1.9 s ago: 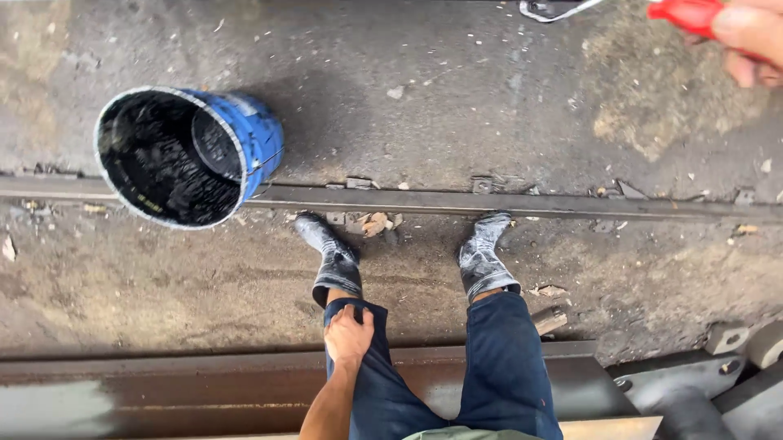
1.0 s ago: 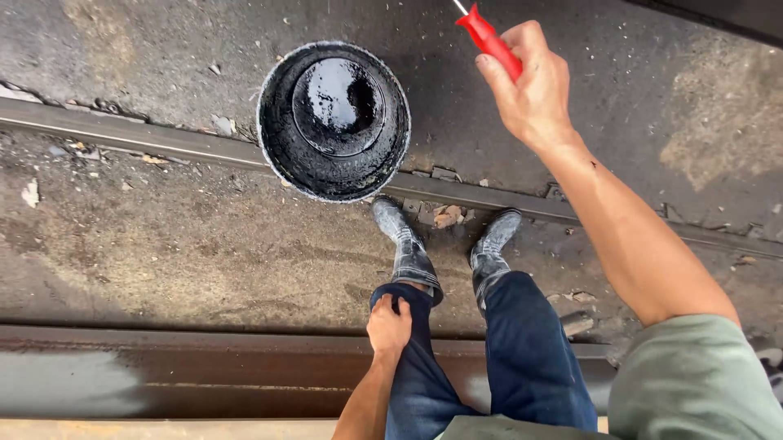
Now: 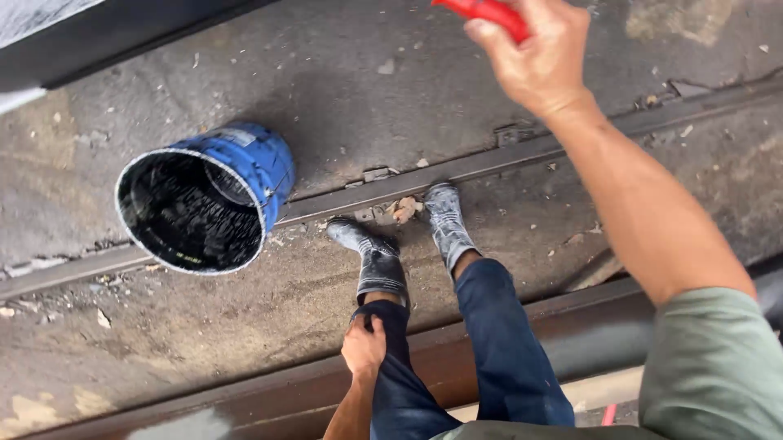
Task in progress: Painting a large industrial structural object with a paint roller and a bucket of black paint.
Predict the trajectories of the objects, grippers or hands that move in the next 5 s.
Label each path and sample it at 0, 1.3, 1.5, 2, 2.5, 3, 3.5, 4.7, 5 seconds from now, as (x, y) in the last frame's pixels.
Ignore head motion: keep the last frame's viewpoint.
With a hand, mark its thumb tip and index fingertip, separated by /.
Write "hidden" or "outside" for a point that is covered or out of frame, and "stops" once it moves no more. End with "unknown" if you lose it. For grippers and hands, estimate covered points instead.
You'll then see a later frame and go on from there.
paint roller with red handle: (471, 7) (251, 192) (267, 173) (288, 191) (308, 238) (321, 243) (352, 234) (50, 236) (254, 197)
left hand: (375, 317)/(363, 317) (231, 367)/(243, 365) (184, 407)/(203, 406) (202, 390)/(212, 388) (188, 385)/(197, 383) (149, 375)/(151, 369) (156, 364)/(148, 348) (95, 391)/(78, 379) (95, 388)/(79, 376)
right hand: (478, 26)/(494, 2) (276, 211)/(279, 193) (285, 182)/(285, 171) (303, 209)/(305, 199) (321, 260)/(323, 248) (328, 270)/(340, 259) (339, 259)/(341, 254) (17, 283)/(38, 252) (221, 226)/(232, 199)

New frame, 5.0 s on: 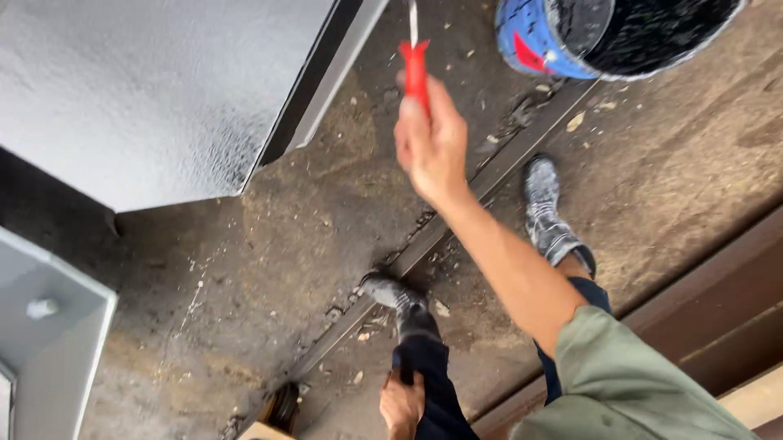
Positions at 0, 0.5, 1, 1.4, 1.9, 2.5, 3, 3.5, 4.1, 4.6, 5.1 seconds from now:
paint roller with red handle: (414, 49) (427, 42) (284, 242) (325, 189) (314, 217) (304, 245) (427, 73) (471, 70) (341, 236) (329, 220) (317, 203)
left hand: (415, 373)/(399, 369) (422, 378)/(401, 372) (425, 372)/(410, 372) (422, 373)/(404, 367) (418, 378)/(396, 372) (433, 367)/(415, 360) (433, 368)/(415, 363) (432, 385)/(411, 379) (431, 381)/(412, 373) (427, 392)/(406, 385) (427, 380)/(411, 376)
right hand: (406, 102)/(398, 79) (432, 2)/(423, 17) (307, 283)/(301, 261) (334, 230)/(325, 212) outside/(457, 2) (323, 279)/(313, 272) (421, 90)/(406, 107) (469, 48)/(460, 83) (344, 272)/(333, 273) (419, 87)/(406, 103) (328, 230)/(318, 237)

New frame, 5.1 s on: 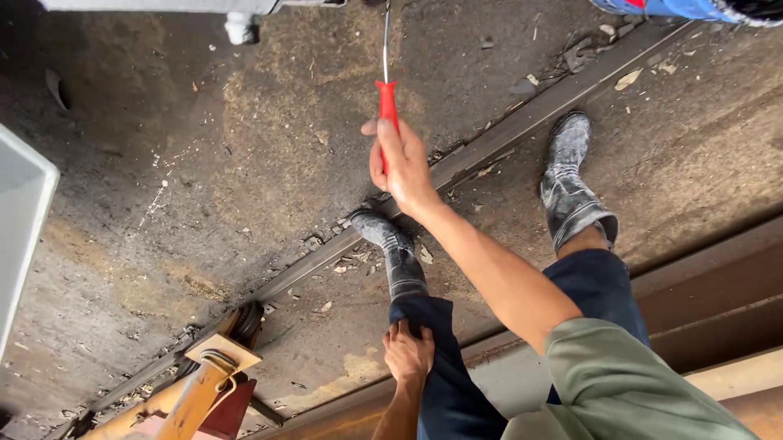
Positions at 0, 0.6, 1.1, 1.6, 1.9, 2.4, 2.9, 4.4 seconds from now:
paint roller with red handle: (387, 83) (404, 106) (424, 127) outside outside (644, 35) hidden (529, 127)
left hand: (423, 329)/(405, 322) (425, 325)/(405, 318) (425, 324)/(406, 319) (425, 318)/(403, 310) (417, 320)/(394, 309) (426, 315)/(405, 309) (427, 321)/(406, 314) (439, 325)/(423, 320)
right hand: (391, 121)/(372, 130) (423, 150)/(395, 174) (426, 177)/(412, 184) outside outside (649, 105)/(632, 101) outside (544, 181)/(553, 197)

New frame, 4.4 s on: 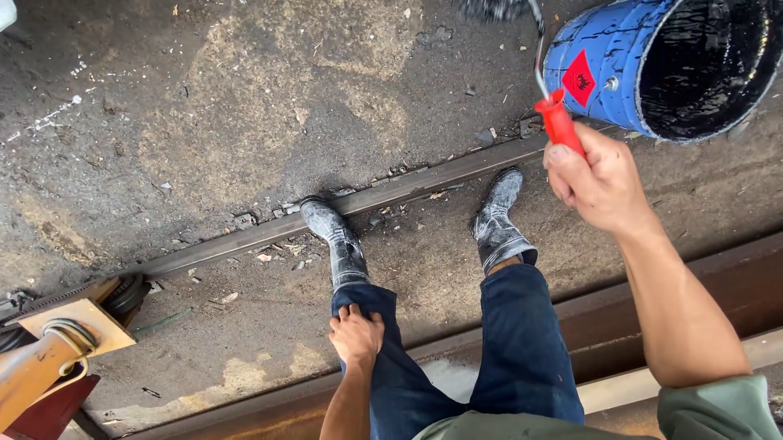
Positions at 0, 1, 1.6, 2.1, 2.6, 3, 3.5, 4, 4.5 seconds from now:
paint roller with red handle: (548, 98) (492, 79) (499, 112) (458, 76) (418, 41) (430, 59) (469, 126) (470, 69) (457, 70)
right hand: (552, 148)/(550, 167) (502, 117)/(512, 121) (491, 157)/(472, 159) (437, 109)/(416, 121) (402, 83)/(384, 97) (422, 99)/(390, 114) (464, 150)/(440, 166) (454, 98)/(438, 113) (449, 94)/(433, 92)

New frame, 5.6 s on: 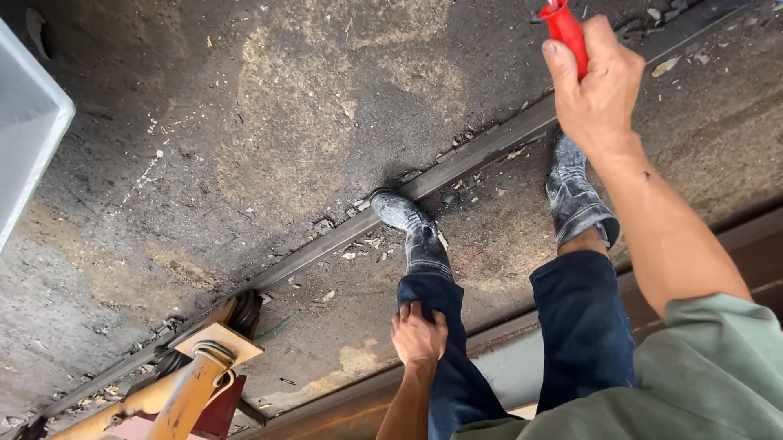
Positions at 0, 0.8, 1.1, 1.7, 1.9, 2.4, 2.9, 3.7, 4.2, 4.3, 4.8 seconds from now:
paint roller with red handle: (557, 12) (471, 10) (492, 2) (437, 11) (404, 16) outside outside (399, 59) (472, 58) (466, 42) (494, 109)
right hand: (551, 51)/(569, 58) (461, 42)/(470, 58) (483, 13)/(501, 3) (433, 49)/(417, 59) (413, 52)/(387, 64) outside/(336, 30) outside/(309, 31) (423, 66)/(394, 117) (493, 61)/(471, 112) (492, 53)/(469, 108) (498, 140)/(489, 166)

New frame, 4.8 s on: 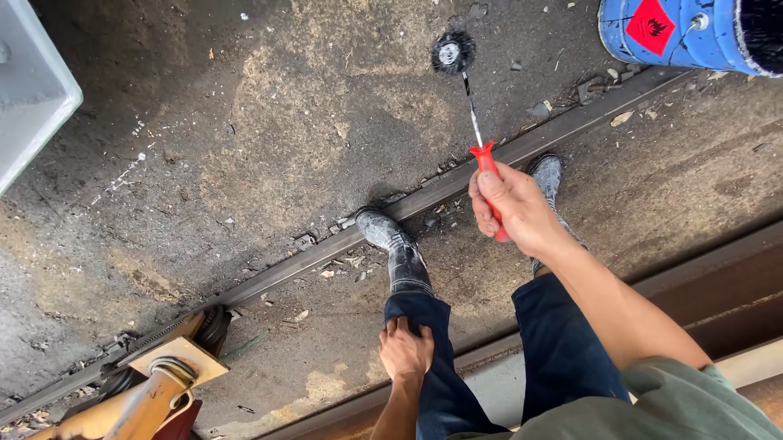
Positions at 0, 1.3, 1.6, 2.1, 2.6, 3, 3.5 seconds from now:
paint roller with red handle: (481, 145) (735, 186) (735, 185) outside outside outside (735, 247)
blue paint bucket: (697, 33) (697, 33) (697, 33) (697, 33) (695, 44) (630, 34) (408, 172)
left hand: (421, 326)/(404, 319) (429, 330)/(405, 326) (429, 329)/(408, 323) (546, 132)/(534, 104) (612, 104)/(606, 109) (612, 80)/(615, 84) (426, 141)/(433, 150)
right hand: (484, 175)/(475, 197) (730, 233)/(722, 223) (733, 233)/(731, 212) outside/(772, 289) outside outside (717, 292)/(705, 278)

